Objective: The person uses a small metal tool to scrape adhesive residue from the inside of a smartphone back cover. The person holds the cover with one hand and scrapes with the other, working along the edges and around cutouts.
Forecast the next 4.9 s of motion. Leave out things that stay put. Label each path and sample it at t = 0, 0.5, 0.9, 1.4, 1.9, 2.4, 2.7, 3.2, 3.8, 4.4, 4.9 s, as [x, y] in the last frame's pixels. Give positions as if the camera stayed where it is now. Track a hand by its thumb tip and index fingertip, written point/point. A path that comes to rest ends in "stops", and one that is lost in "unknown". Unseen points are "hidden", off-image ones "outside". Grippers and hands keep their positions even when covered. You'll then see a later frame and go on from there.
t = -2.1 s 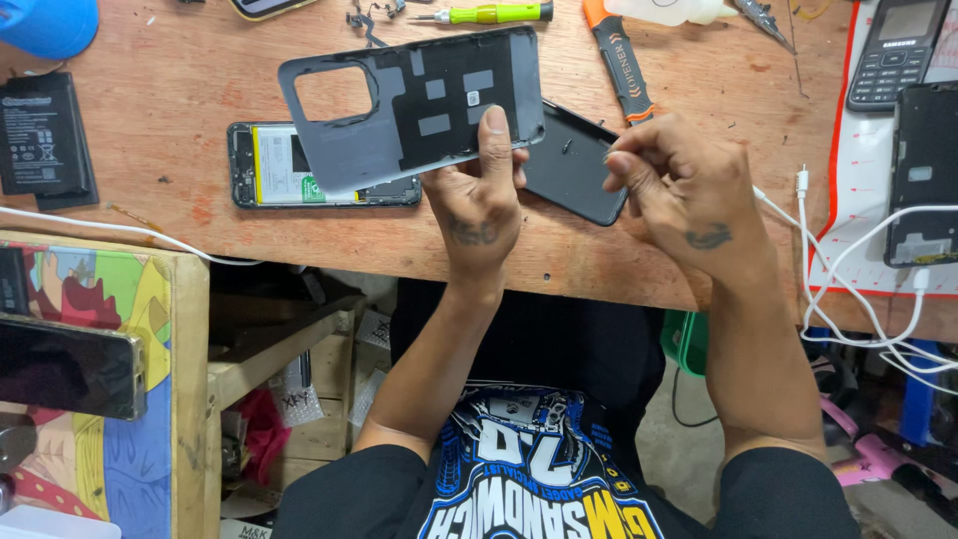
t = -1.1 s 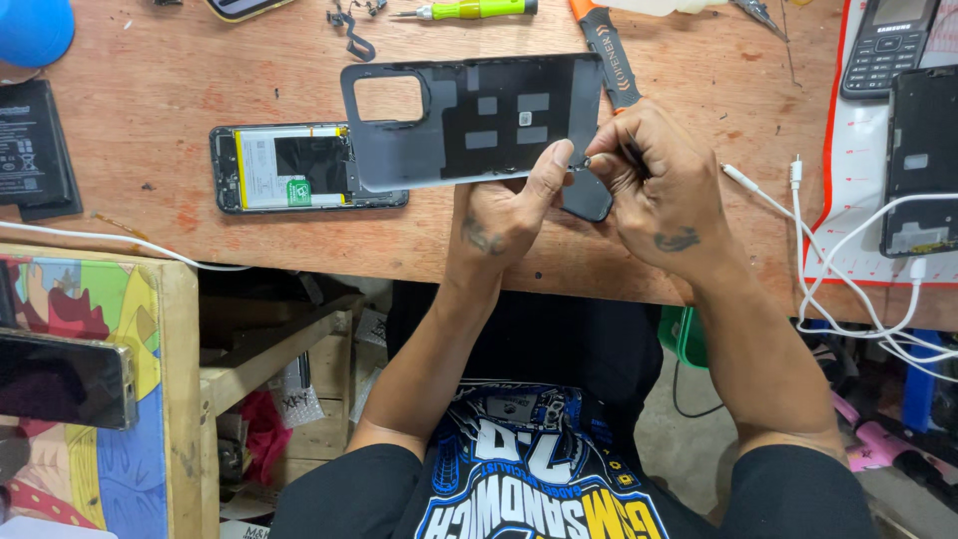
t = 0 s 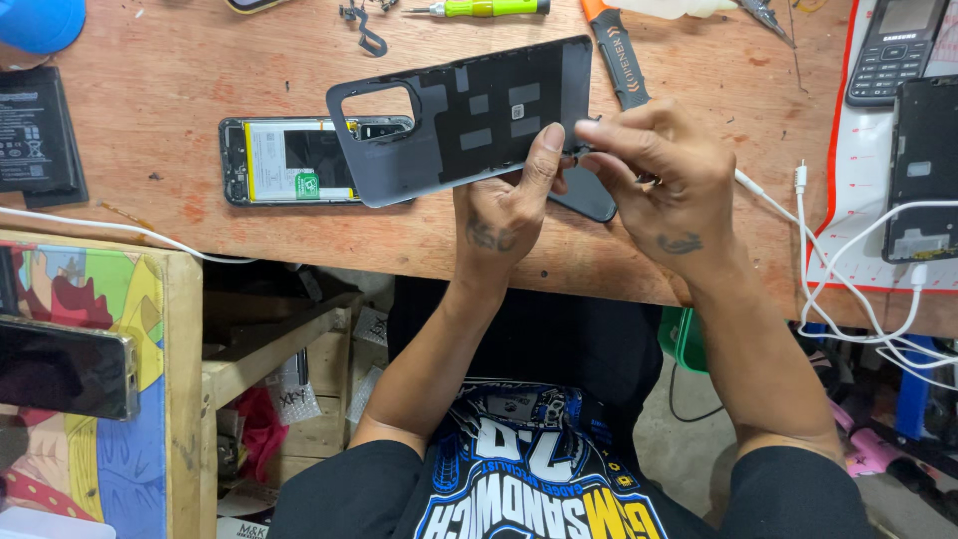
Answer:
grey smartphone back cover: [463, 120] [486, 134] [423, 112] [425, 112] [422, 115] [402, 118] [402, 118] [386, 124] [388, 123] [387, 124] [423, 117]
small metal scraping tool: hidden hidden hidden [667, 229] [637, 232] [596, 165] [606, 232] [598, 285] [643, 401] [676, 254] [632, 207]
left hand: [557, 132]/[558, 131] [569, 140]/[564, 128] [515, 113]/[525, 120] [519, 118]/[530, 129] [518, 118]/[527, 125] [492, 110]/[495, 107] [497, 112]/[506, 119] [475, 107]/[491, 118] [476, 111]/[484, 113] [476, 112]/[487, 116] [522, 124]/[531, 131]
right hand: [585, 159]/[587, 128] [597, 159]/[606, 165] [573, 247]/[589, 244] [624, 244]/[604, 243] [583, 264]/[563, 239] [563, 145]/[575, 143] [554, 237]/[566, 223] [562, 291]/[521, 246] [628, 375]/[578, 335] [699, 247]/[669, 172] [690, 267]/[710, 208]

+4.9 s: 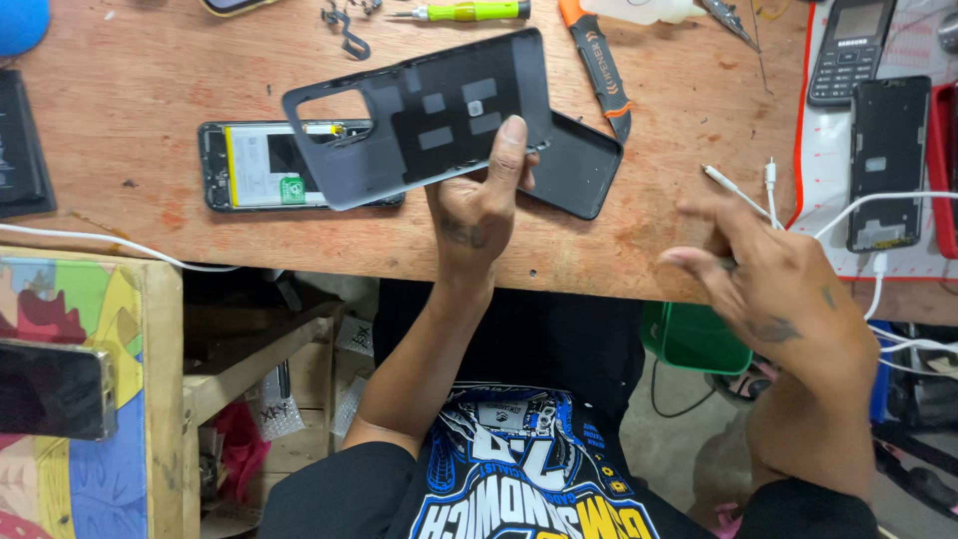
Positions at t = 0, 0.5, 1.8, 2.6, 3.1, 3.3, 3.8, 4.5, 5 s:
grey smartphone back cover: [419, 118] [431, 117] stops
small metal scraping tool: [622, 203] [570, 147] [565, 138] [569, 138] [564, 145] [589, 130] [564, 139] [573, 144] [561, 146]
left hand: [516, 124]/[524, 130] [525, 127]/[530, 137] [532, 121]/[536, 126] [534, 120]/[540, 125] [535, 119]/[543, 126] [520, 115]/[534, 126] stops
right hand: [678, 260]/[695, 204] [598, 159]/[575, 126] [602, 155]/[568, 114] [575, 144]/[584, 126] [571, 154]/[576, 136] [582, 136]/[600, 115] [588, 153]/[580, 131] [567, 154]/[575, 127] [563, 160]/[567, 137]

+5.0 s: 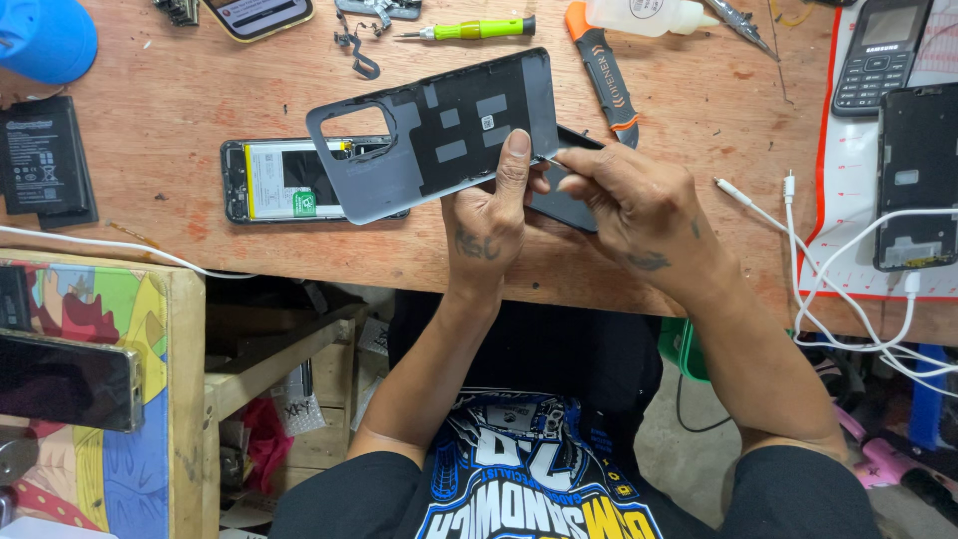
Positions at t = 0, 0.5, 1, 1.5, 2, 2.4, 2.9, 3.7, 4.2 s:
grey smartphone back cover: [436, 133] [434, 133] [446, 145] [447, 146] stops
small metal scraping tool: [560, 165] [552, 160] [569, 148] [568, 150] [567, 152] [561, 164] stops
right hand: [563, 178]/[565, 156] [579, 169]/[559, 151] [569, 158]/[571, 142] [567, 158]/[571, 147] [566, 166]/[575, 156] [558, 174]/[570, 166] [554, 178]/[571, 164] [557, 179]/[563, 154] [563, 175]/[566, 155]

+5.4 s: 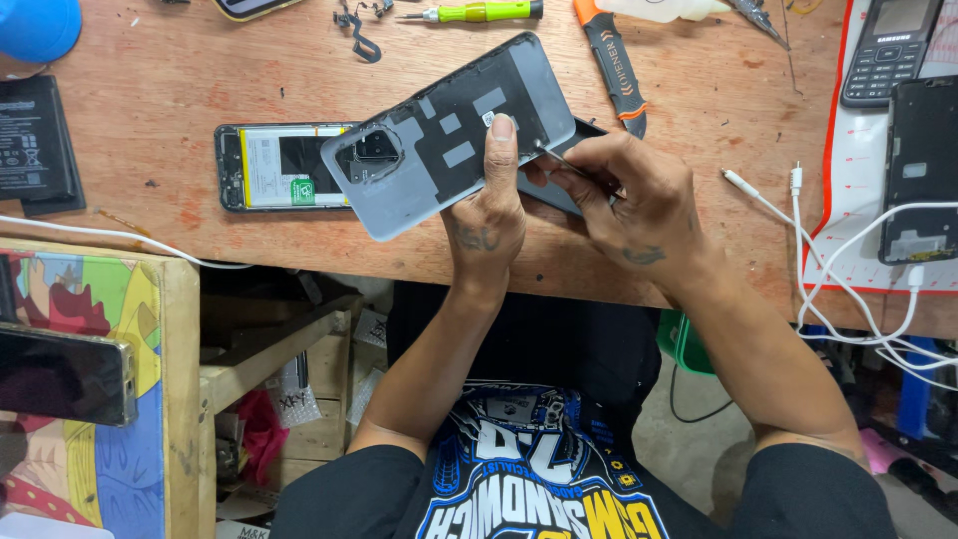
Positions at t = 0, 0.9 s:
small metal scraping tool: [575, 169] [552, 242]
right hand: [553, 172]/[573, 156] [581, 238]/[567, 235]

